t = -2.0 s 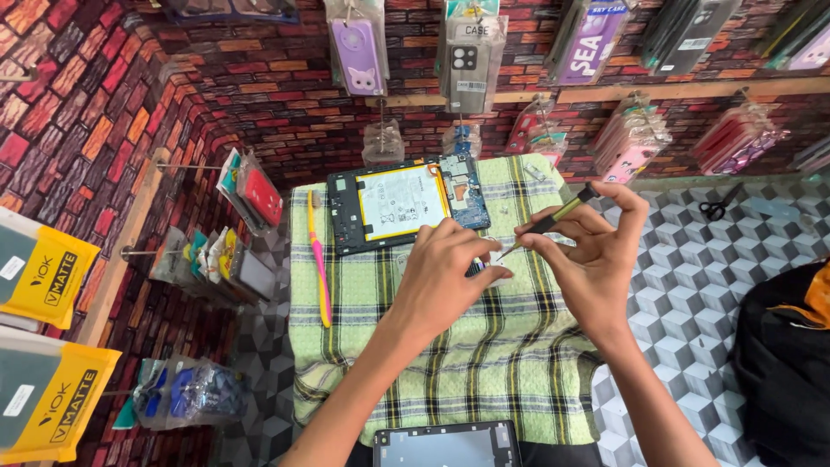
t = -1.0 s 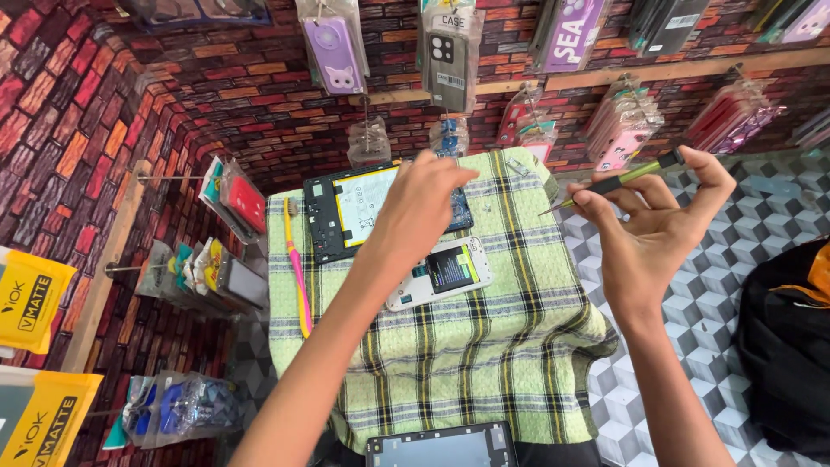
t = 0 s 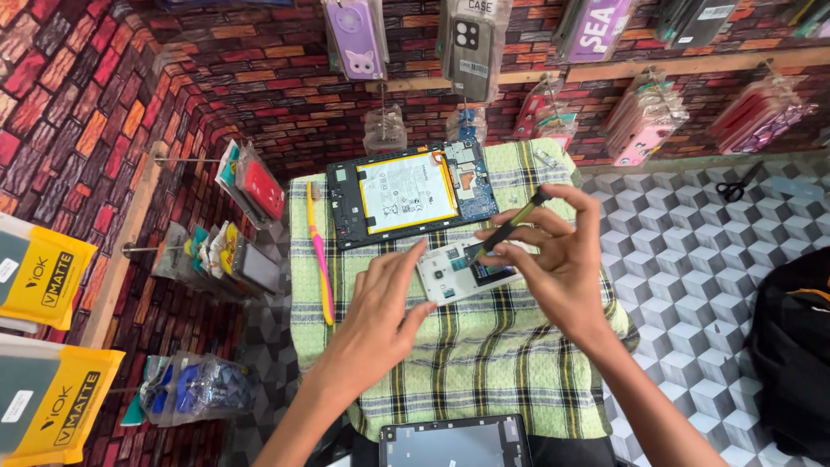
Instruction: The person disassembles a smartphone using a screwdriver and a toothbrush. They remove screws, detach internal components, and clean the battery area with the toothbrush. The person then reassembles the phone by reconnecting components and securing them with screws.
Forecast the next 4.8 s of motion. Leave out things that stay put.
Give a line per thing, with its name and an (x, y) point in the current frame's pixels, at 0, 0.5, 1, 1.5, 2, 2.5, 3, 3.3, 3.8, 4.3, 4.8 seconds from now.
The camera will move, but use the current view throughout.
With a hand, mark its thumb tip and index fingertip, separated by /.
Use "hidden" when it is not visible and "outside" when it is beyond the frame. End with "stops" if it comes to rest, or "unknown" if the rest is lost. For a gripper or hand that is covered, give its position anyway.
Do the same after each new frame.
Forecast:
black and green precision screwdriver: (508, 227) (551, 207) (576, 197) (571, 196) (570, 198) (581, 194) (600, 193) (613, 195) (599, 193) stops
white smartphone with exposed battery: (469, 267) (480, 262) (478, 262) (479, 262) (480, 262) (479, 264) (494, 267) (385, 402) hidden hidden hidden
left hand: (436, 310)/(419, 241) (452, 304)/(434, 239) (446, 303)/(429, 242) (447, 304)/(428, 240) (447, 305)/(428, 242) (449, 308)/(436, 252) (466, 291)/(465, 261) (371, 393)/(364, 372) (352, 437)/(343, 419) (337, 423)/(327, 405) (348, 339)/(319, 292)
right hand: (505, 245)/(544, 189) (543, 223)/(598, 170) (564, 214)/(629, 158) (559, 214)/(617, 160) (560, 215)/(619, 161) (564, 211)/(620, 159) (589, 199)/(644, 148) (602, 199)/(663, 153) (587, 203)/(644, 149) stops

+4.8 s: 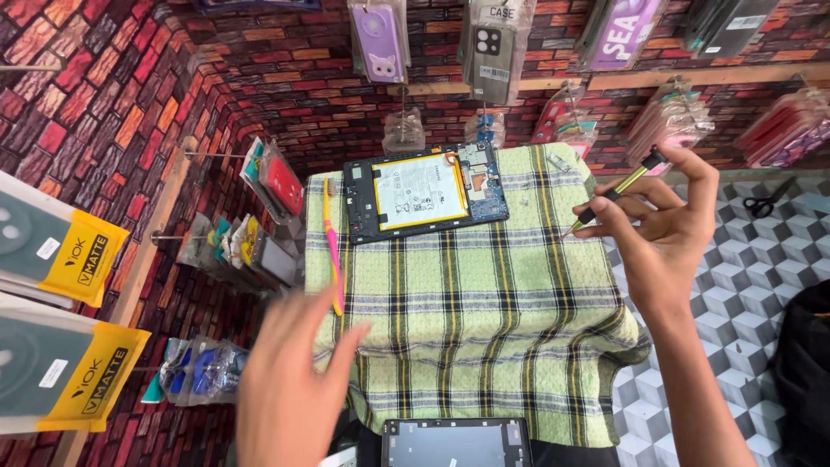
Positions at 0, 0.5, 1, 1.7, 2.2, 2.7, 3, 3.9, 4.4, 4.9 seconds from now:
black and green precision screwdriver: (613, 193) (616, 197) (616, 183) (589, 167) (583, 171) (540, 173) (453, 216) (403, 234) stops
opened black tablet with yellow-edged battery: (424, 192) (418, 196) (434, 209) (444, 238) stops
left hand: (358, 332)/(332, 285) (408, 254)/(394, 148) (419, 271)/(410, 164) (488, 362)/(471, 281) (475, 333)/(431, 269) (478, 339)/(446, 284) (477, 333)/(450, 285) (475, 329)/(450, 285) unknown
right hand: (601, 202)/(661, 155) (608, 202)/(674, 149) (604, 197)/(667, 169) (591, 169)/(643, 162) (586, 173)/(636, 163) (551, 176)/(594, 151) (471, 206)/(499, 181) (410, 222)/(440, 196) stops

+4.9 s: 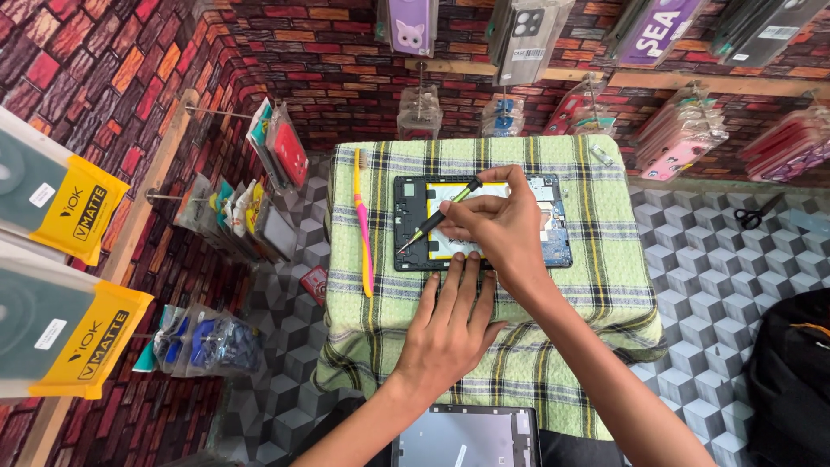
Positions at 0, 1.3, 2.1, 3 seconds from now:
left hand: (505, 319)/(484, 271) (397, 256)/(390, 252) (393, 258)/(386, 253) (399, 259)/(386, 246)
right hand: (449, 203)/(480, 179) (461, 210)/(499, 181) (451, 224)/(491, 195) (456, 222)/(497, 196)

